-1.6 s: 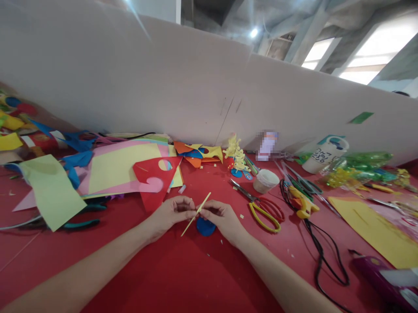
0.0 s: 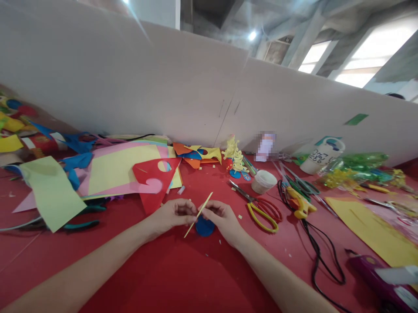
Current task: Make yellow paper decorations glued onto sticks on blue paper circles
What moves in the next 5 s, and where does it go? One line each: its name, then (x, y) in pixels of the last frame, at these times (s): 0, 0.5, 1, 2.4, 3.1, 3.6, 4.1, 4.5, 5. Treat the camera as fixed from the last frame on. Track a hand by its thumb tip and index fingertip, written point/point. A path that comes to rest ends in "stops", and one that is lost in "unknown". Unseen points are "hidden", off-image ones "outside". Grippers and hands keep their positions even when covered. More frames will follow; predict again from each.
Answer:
left hand: (199, 219)/(195, 215) (198, 223)/(196, 217) (198, 221)/(197, 220) (198, 223)/(197, 227) (196, 220)/(192, 226) (203, 225)/(197, 234) (202, 227)/(194, 231) (203, 227)/(195, 231) (202, 226)/(198, 235)
right hand: (201, 210)/(199, 212) (202, 207)/(202, 212) (205, 203)/(201, 206) (206, 204)/(204, 208) (206, 205)/(205, 209) (207, 203)/(200, 211) (202, 208)/(198, 213) stops

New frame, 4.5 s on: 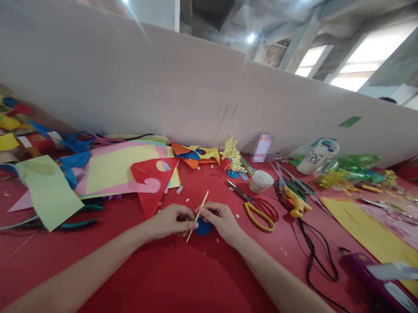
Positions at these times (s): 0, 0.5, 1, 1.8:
thin yellow stick: (197, 217) (200, 217) (214, 203) (221, 203)
left hand: (201, 226)/(193, 230) (200, 225)/(196, 234) (198, 222)/(200, 219) (202, 231)/(209, 224)
right hand: (199, 210)/(196, 214) (200, 208)/(198, 215) (215, 201)/(213, 207) (220, 194)/(220, 201)

